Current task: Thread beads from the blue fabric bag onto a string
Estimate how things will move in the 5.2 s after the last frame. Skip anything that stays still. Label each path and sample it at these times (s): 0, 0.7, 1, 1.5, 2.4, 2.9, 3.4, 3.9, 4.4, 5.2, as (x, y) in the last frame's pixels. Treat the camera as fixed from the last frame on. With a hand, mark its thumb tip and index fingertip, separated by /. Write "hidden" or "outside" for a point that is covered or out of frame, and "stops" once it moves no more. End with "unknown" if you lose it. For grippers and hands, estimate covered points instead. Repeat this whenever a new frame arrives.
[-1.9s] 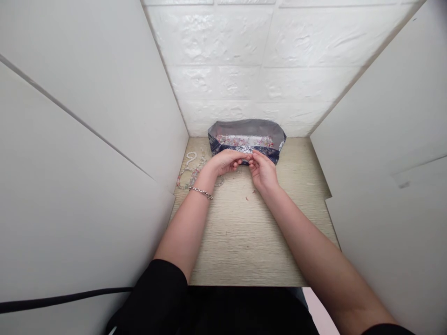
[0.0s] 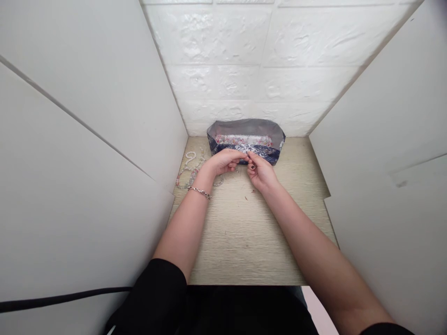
right hand: (249, 153)/(250, 155) (248, 154)/(248, 156) (251, 151)/(251, 156) (249, 154)/(249, 157) (250, 154)/(248, 157) (250, 153)/(249, 156) (258, 159)/(260, 145) (265, 154)/(262, 151) (263, 152)/(262, 152) (254, 154)/(253, 154)

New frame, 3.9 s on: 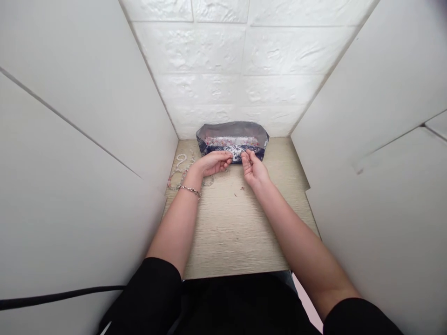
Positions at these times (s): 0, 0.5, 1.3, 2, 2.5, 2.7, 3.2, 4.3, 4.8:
right hand: (252, 154)/(249, 152) (250, 152)/(249, 152) (241, 154)/(240, 155) (239, 154)/(238, 154) stops

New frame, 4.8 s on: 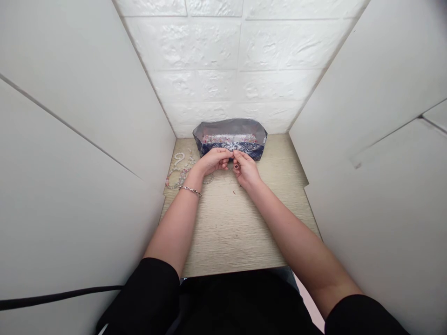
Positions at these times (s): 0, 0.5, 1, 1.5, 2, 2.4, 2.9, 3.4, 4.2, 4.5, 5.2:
right hand: (234, 152)/(235, 152) (234, 152)/(235, 153) (234, 152)/(234, 154) (236, 151)/(235, 153) (236, 149)/(234, 154) (236, 150)/(235, 154) (236, 151)/(235, 155) (233, 152)/(234, 155) (235, 151)/(233, 155) (236, 150)/(234, 153) (243, 154)/(240, 156)

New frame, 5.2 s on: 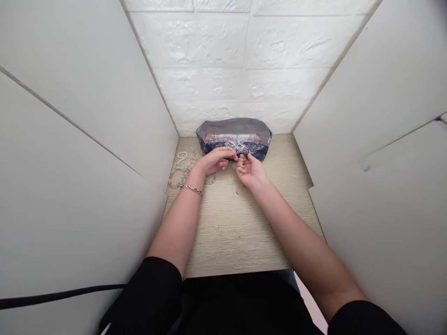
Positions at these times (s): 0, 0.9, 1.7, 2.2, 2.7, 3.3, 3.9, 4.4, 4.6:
right hand: (247, 154)/(244, 156) (246, 152)/(243, 155) (243, 149)/(238, 152) (241, 150)/(239, 153) (239, 150)/(238, 154) stops

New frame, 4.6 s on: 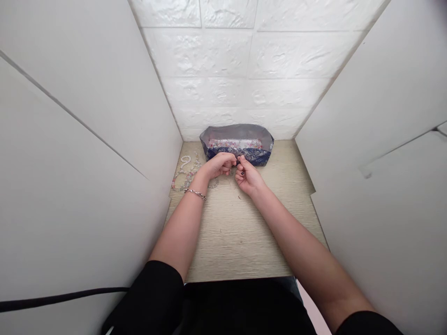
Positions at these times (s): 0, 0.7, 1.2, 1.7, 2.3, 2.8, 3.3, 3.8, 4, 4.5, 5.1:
right hand: (240, 156)/(239, 161) (239, 156)/(238, 162) (241, 155)/(238, 159) (243, 153)/(242, 163) (244, 152)/(242, 163) (245, 166)/(247, 159) (256, 156)/(251, 158) (248, 167)/(247, 157) (248, 165)/(251, 157) (243, 165)/(244, 152) (251, 157)/(246, 154)

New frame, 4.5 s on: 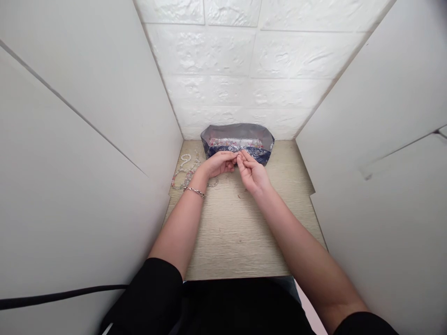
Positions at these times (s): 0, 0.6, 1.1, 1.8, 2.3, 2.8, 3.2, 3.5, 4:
thin clear beading string: (239, 154) (242, 156) (242, 163) (242, 166) (241, 163) (240, 160) (241, 160) (244, 160) (240, 161)
left hand: (238, 156)/(238, 160) (239, 157)/(237, 161) (242, 164)/(239, 169) (241, 170)/(241, 173) (242, 166)/(241, 166) (240, 163)/(240, 161) stops
right hand: (243, 164)/(245, 151) (252, 157)/(247, 154) (253, 152)/(248, 148) (249, 153)/(245, 149) (250, 150)/(247, 147) (251, 153)/(250, 149) (250, 156)/(252, 151) (251, 158)/(251, 155) (242, 160)/(239, 161)

